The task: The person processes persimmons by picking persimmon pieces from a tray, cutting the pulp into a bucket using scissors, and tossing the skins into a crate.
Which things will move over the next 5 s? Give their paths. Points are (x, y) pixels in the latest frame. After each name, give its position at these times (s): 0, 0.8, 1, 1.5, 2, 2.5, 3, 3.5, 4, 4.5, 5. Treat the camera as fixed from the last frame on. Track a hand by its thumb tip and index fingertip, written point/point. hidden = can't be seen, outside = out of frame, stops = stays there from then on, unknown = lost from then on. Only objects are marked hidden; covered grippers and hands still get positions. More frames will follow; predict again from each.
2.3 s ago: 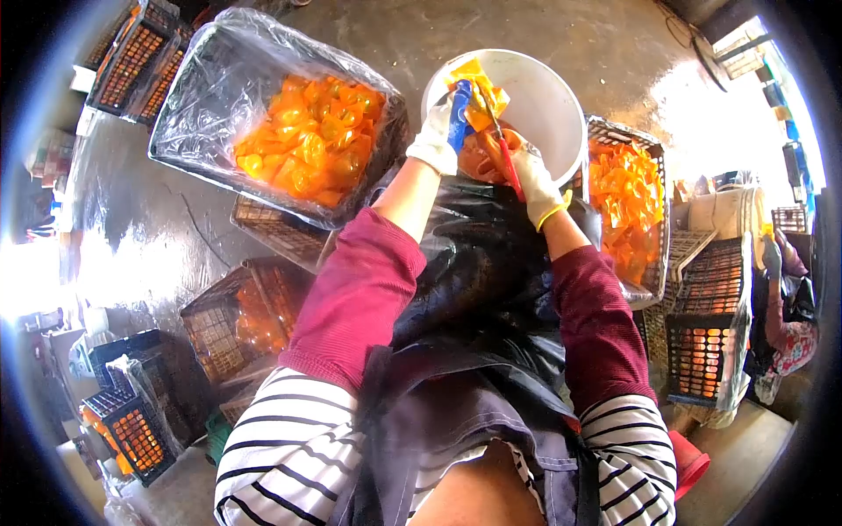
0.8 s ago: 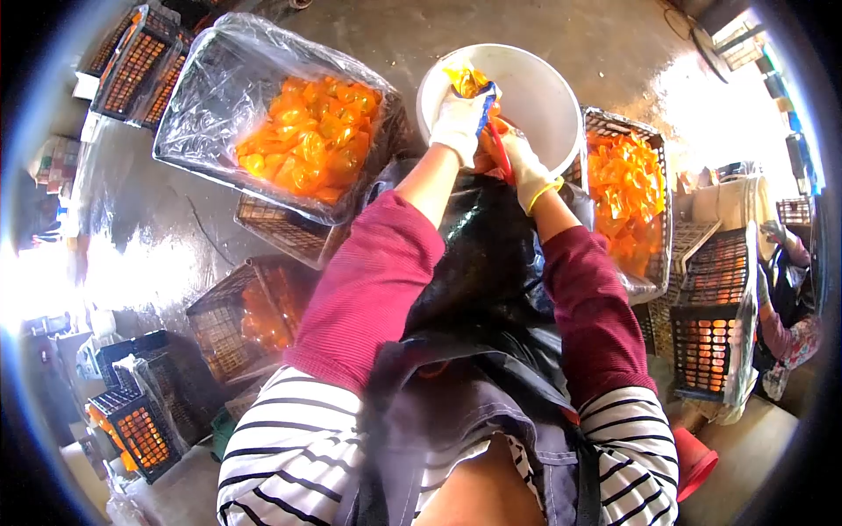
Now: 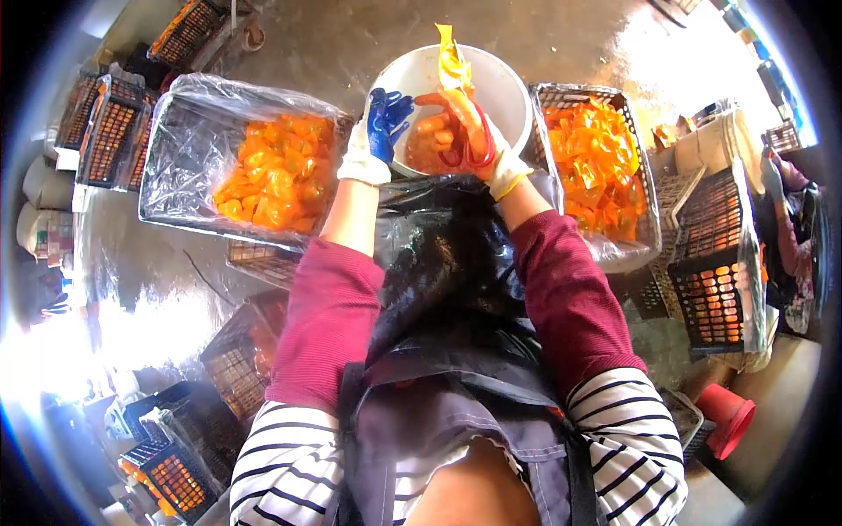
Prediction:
red-handled scissors: (467, 129) (585, 122) (613, 207) (617, 111) (623, 158) (624, 206) (623, 121) (448, 89) (436, 120) (439, 118) (445, 115)
orange persimmon piece: (451, 63) (598, 61) hidden hidden hidden hidden hidden hidden hidden hidden hidden
orange persimmon piece: hidden hidden hidden hidden hidden hidden hidden (226, 150) (337, 78) (392, 76) (411, 73)
left hand: (377, 94)/(396, 94) (381, 106)/(400, 101) (381, 102)/(405, 98) (411, 98)/(430, 98) (411, 84)/(426, 85) (389, 99)/(384, 78) (258, 160)/(235, 153) (229, 142)/(233, 153) (316, 74)/(326, 64) (358, 64)/(385, 55) (412, 76)/(409, 76)
right hand: (456, 92)/(423, 104) (586, 90)/(552, 88) (616, 202)/(619, 202) (622, 111)/(620, 106) (574, 217)/(581, 204) (608, 202)/(604, 199) (621, 94)/(610, 90) (432, 77)/(426, 83) (417, 123)/(416, 115) (427, 123)/(428, 117) (432, 120)/(437, 111)

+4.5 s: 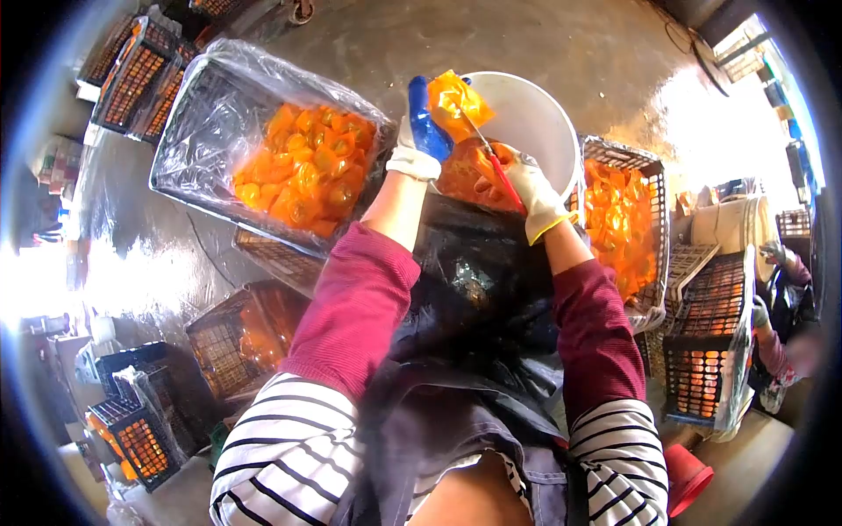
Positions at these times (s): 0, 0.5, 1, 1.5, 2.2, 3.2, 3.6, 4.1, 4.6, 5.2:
red-handled scissors: (493, 159) (499, 155) (501, 154) (505, 153) (532, 166) (544, 154) (528, 165) (501, 171) (508, 163) (501, 159)
orange persimmon piece: (458, 104) (475, 103) (488, 113) (483, 112) (517, 106) hidden hidden hidden hidden hidden
orange persimmon piece: hidden hidden hidden hidden hidden (294, 154) (446, 107) (458, 129) (470, 106) (470, 113)
left hand: (426, 81)/(454, 77) (477, 108)/(471, 104) (471, 127)/(458, 110) (472, 109)/(467, 102) (280, 156)/(286, 146) (267, 153)/(288, 141) (430, 102)/(440, 92) (437, 98)/(457, 104) (455, 106)/(459, 96) (453, 118)/(453, 109)
right hand: (481, 162)/(481, 153) (485, 158)/(490, 149) (487, 152)/(492, 145) (490, 153)/(487, 152) (533, 140)/(515, 133) (555, 124)/(528, 119) (524, 143)/(512, 136) (490, 169)/(488, 162) (495, 160)/(499, 152) (489, 163)/(495, 158)

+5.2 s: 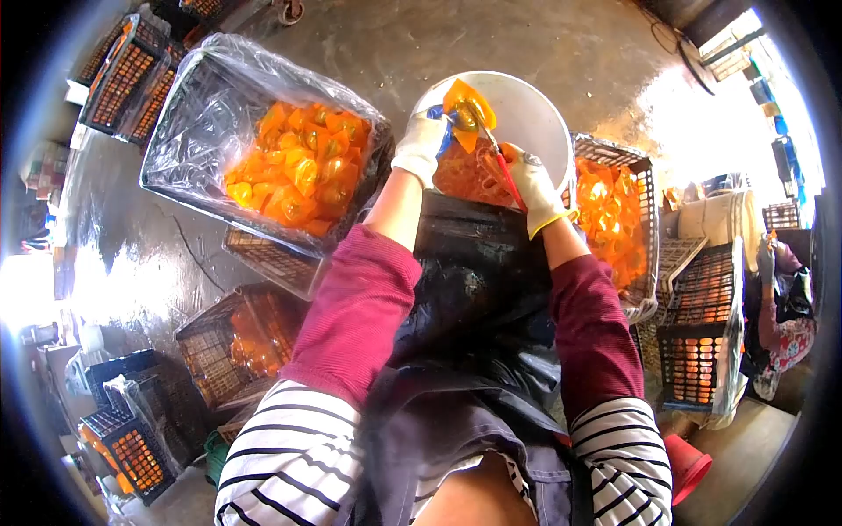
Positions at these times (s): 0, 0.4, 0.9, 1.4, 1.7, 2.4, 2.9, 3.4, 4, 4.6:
red-handled scissors: (499, 155) (503, 156) (500, 155) (506, 150) (559, 159) (544, 155) (510, 169) (481, 161) (487, 161) (488, 159)
orange persimmon piece: (467, 110) (476, 107) (471, 102) (476, 98) (613, 123) hidden hidden hidden hidden hidden
orange persimmon piece: hidden hidden hidden hidden hidden (293, 153) (413, 105) (429, 91) (452, 102) (463, 109)
left hand: (452, 115)/(451, 107) (456, 104)/(459, 94) (455, 108)/(455, 103) (454, 118)/(449, 100) (309, 144)/(306, 144) (278, 146)/(290, 137) (398, 89)/(411, 91) (399, 80)/(420, 82) (432, 90)/(434, 97) (461, 123)/(454, 104)
right hand: (488, 159)/(493, 155) (485, 153)/(484, 152) (482, 158)/(480, 150) (505, 152)/(503, 142) (587, 132)/(557, 124) (556, 126)/(528, 122) (491, 161)/(488, 152) (461, 165)/(454, 159) (470, 158)/(472, 155) (473, 158)/(479, 154)

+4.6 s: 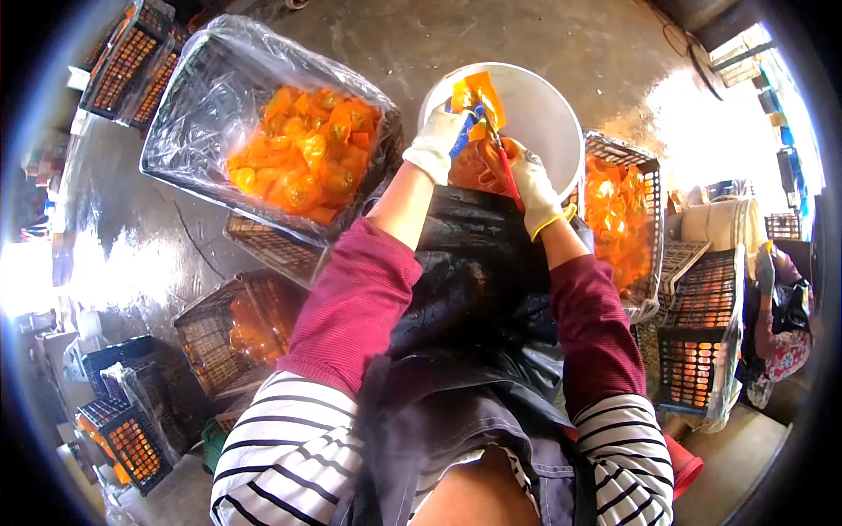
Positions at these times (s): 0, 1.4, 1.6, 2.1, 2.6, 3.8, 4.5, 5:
red-handled scissors: (501, 153) (505, 150) (507, 154) (500, 153) (504, 156) (566, 151) (544, 141) (496, 155)
orange persimmon piece: hidden hidden hidden hidden hidden hidden (387, 86) (451, 92)
left hand: (475, 114)/(468, 95) (467, 96)/(478, 98) (493, 122)/(496, 109) (485, 102)/(478, 100) (500, 115)/(495, 91) (334, 157)/(329, 157) (379, 80)/(388, 64) (440, 77)/(448, 72)
right hand: (486, 151)/(491, 147) (488, 149)/(487, 147) (492, 152)/(491, 148) (486, 139)/(475, 147) (485, 134)/(465, 144) (592, 133)/(558, 112) (547, 132)/(526, 126) (476, 155)/(474, 150)

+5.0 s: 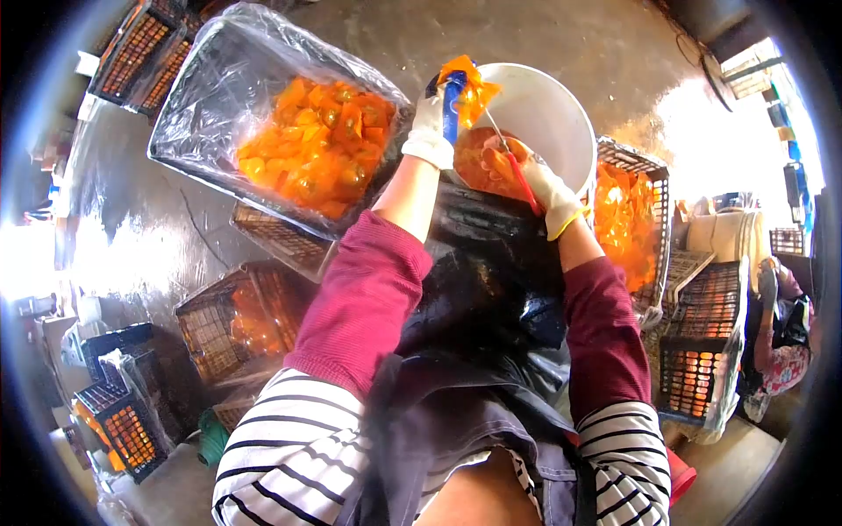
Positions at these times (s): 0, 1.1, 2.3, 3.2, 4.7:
red-handled scissors: (510, 156) (516, 152) (524, 154) (590, 163) (532, 141)
orange persimmon piece: (468, 91) (497, 101) (515, 110) hidden hidden
left hand: (459, 75)/(466, 71) (487, 112)/(489, 105) (502, 108)/(499, 100) (360, 191)/(359, 163) (495, 99)/(501, 97)
right hand: (491, 155)/(488, 150) (502, 153)/(503, 149) (515, 147)/(519, 142) (618, 151)/(579, 128) (523, 131)/(504, 121)

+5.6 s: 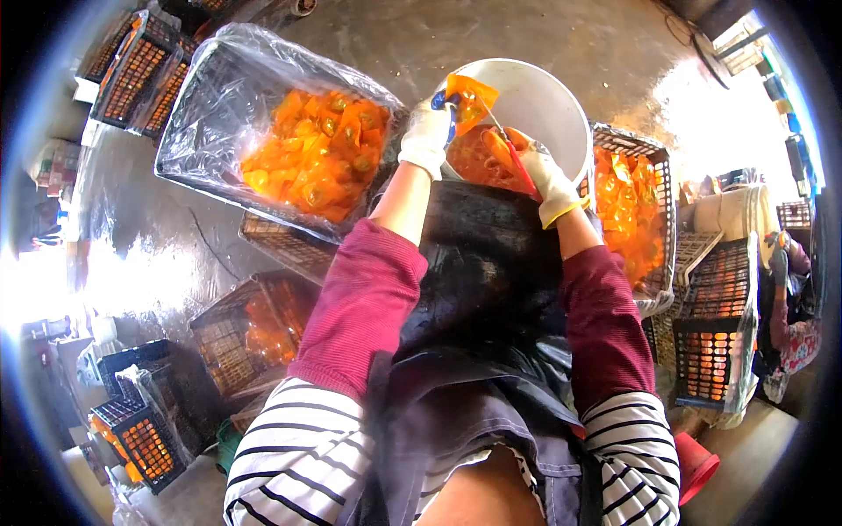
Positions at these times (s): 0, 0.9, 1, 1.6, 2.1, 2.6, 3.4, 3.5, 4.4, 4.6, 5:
red-handled scissors: (510, 147) (514, 139) (512, 140) (512, 148) (513, 143) (511, 146) (509, 148) (509, 148) (582, 157) (566, 155) (559, 154)
left hand: (450, 102)/(445, 98) (453, 98)/(454, 103) (451, 101)/(451, 101) (443, 98)/(445, 94) (446, 84)/(452, 81) (447, 95)/(448, 95) (476, 94)/(477, 98) (472, 95)/(474, 98) (335, 181)/(299, 167) (337, 189)/(311, 176) (331, 194)/(326, 183)
right hand: (490, 142)/(485, 135) (499, 133)/(501, 129) (497, 135)/(498, 130) (494, 141)/(492, 146) (502, 140)/(504, 138) (502, 142)/(501, 139) (496, 146)/(496, 135) (497, 147)/(495, 138) (612, 130)/(573, 114) (590, 123)/(555, 113) (573, 126)/(545, 121)

